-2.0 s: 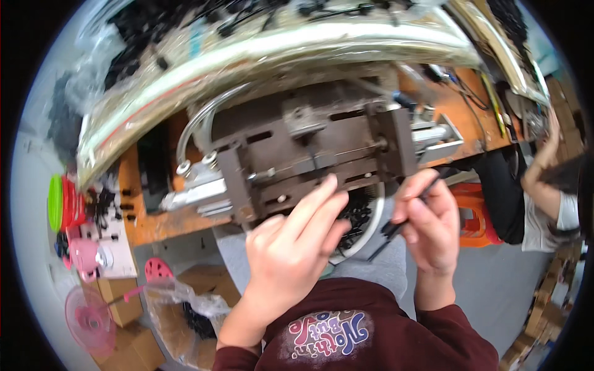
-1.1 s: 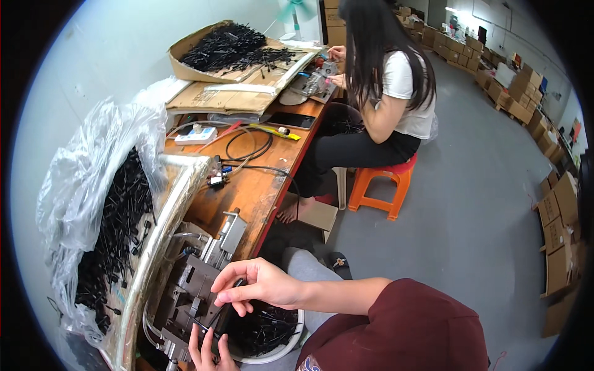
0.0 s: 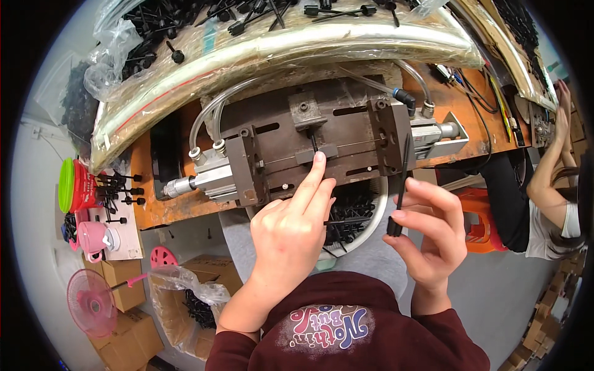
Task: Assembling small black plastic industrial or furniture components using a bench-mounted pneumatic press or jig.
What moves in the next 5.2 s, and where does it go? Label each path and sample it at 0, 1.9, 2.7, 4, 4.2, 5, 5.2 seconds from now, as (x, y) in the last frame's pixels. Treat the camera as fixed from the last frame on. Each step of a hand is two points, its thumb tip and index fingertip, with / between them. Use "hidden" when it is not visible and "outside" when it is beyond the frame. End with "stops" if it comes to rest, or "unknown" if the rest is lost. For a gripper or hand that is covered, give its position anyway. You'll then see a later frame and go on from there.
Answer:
black plastic stem with knob: hidden hidden hidden (123, 224) (196, 224) (341, 227) (340, 228)
left hand: (327, 203)/(325, 188) (326, 248)/(341, 266) unknown
right hand: (383, 236)/(395, 213) (330, 204)/(322, 204) (441, 167)/(428, 166) (400, 192)/(394, 175) (363, 191)/(353, 187) (357, 182)/(341, 193) (356, 185)/(340, 196)

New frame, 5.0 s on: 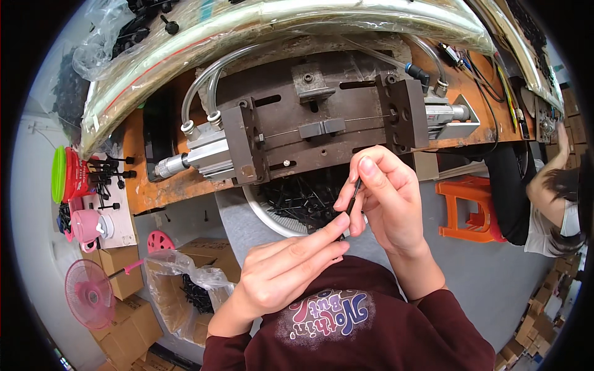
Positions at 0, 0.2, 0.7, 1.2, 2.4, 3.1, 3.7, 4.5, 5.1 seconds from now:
black plastic stem with knob: (349, 209) (348, 210) (346, 217) (347, 216) (318, 116) (334, 121) hidden hidden hidden
left hand: (334, 260)/(338, 243) (333, 261)/(336, 243) (329, 264)/(332, 248) (330, 264)/(333, 247) (331, 183)/(329, 164) (339, 193)/(340, 174) outside outside unknown
right hand: (368, 160)/(350, 172) (366, 163)/(349, 175) (360, 179)/(346, 191) (359, 183)/(345, 187) (347, 242)/(340, 236) outside outside outside/(491, 357) (316, 323)/(320, 330)

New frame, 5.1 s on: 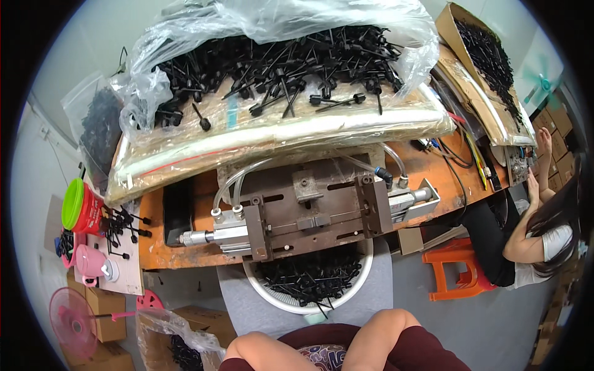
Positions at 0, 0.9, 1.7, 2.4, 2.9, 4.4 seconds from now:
black plastic stem with knob: (329, 100) (333, 98) (294, 253) (335, 289) (310, 255) (363, 143)
black plastic stem with knob: hidden hidden (135, 237) (138, 241) (287, 286) (312, 213)
right hand: (309, 366)/(313, 367) (352, 99)/(345, 96) (313, 274)/(295, 260) (320, 285)/(317, 276) (303, 269)/(317, 266) (347, 134)/(360, 146)

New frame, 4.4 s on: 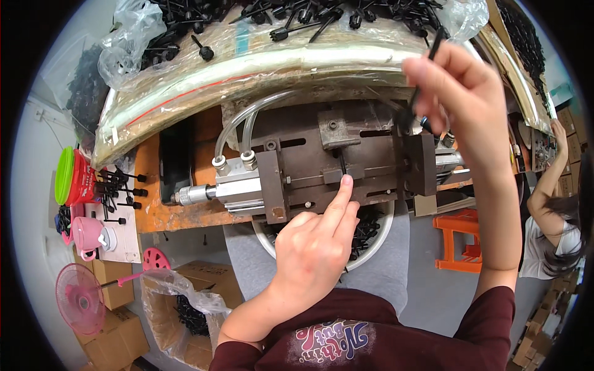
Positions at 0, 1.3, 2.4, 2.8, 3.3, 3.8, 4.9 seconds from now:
black plastic stem with knob: (422, 82) (341, 165) (346, 191) hidden hidden hidden hidden
bunch of black plastic stems: hidden hidden outside outside outside (391, 140) (437, 196)
left hand: (349, 225)/(349, 207) (348, 225)/(348, 211) (355, 254)/(353, 240) (368, 293)/(370, 278) (374, 297)/(377, 260) (380, 242)/(377, 175) (345, 223)/(346, 207)
right hand: (403, 65)/(415, 85) (337, 27)/(315, 10) (312, 3)/outside outside outside (394, 193)/(399, 158) (449, 179)/(449, 160)

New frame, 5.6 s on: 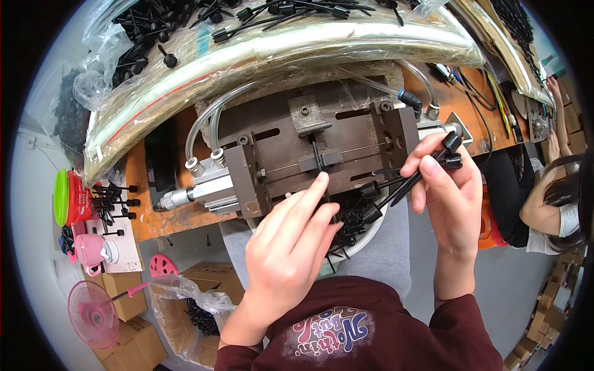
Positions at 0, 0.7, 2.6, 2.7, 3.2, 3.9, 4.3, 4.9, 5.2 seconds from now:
bunch of black plastic stems: (414, 177) (415, 191) (410, 200) (408, 205) (437, 167) (434, 190) hidden hidden hidden
black plastic stem with knob: hidden hidden hidden hidden (316, 160) (319, 151) (328, 184) hidden hidden
black plastic stem with knob: hidden hidden hidden hidden hidden hidden (376, 234) (319, 150) (318, 150)
black plastic stem with knob: hidden hidden hidden hidden hidden hidden (389, 170) (439, 170) (430, 192)
black plastic stem with knob: hidden hidden (331, 263) (330, 301) (337, 270) (344, 234) (333, 300) (347, 235) (345, 234)
left hand: (330, 225)/(331, 208) (329, 212)/(331, 194) (359, 237)/(354, 203) (370, 272)/(372, 241) (335, 226)/(330, 206) (337, 211)/(331, 193) (371, 264)/(363, 236) (333, 211)/(329, 196) (332, 212)/(328, 196)
right hand: (424, 158)/(419, 147) (435, 169)/(427, 162) (433, 176)/(423, 167) (419, 185)/(406, 178) (455, 169)/(453, 152) (414, 206)/(420, 195) (372, 220)/(368, 202) (410, 207)/(439, 166) (404, 210)/(429, 190)

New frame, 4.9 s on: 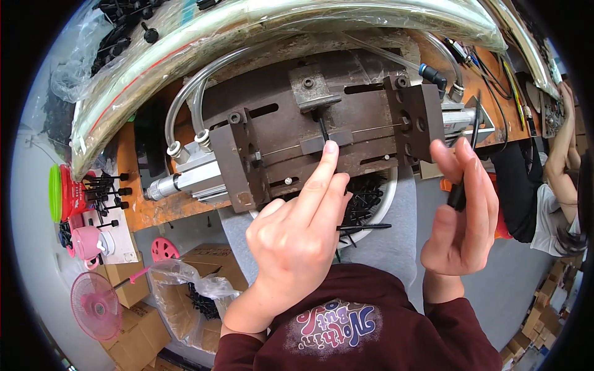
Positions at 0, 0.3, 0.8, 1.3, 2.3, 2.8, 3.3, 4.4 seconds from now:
black plastic stem with knob: (466, 162) (454, 186) (360, 161) (323, 130) hidden hidden hidden hidden
black plastic stem with knob: (355, 227) (352, 227) (311, 273) (295, 233) (315, 261) hidden hidden hidden
left hand: (339, 199)/(335, 183) (338, 200)/(334, 183) (357, 264)/(338, 230) (294, 243)/(334, 224) (320, 263)/(342, 254) (368, 310)/(361, 308) unknown
right hand: (429, 202)/(467, 158) (422, 204)/(454, 184) (372, 215)/(374, 199) (350, 204)/(346, 187) (320, 228)/(305, 229) (460, 110)/(439, 132) (459, 168)/(442, 165) (452, 177)/(439, 173)

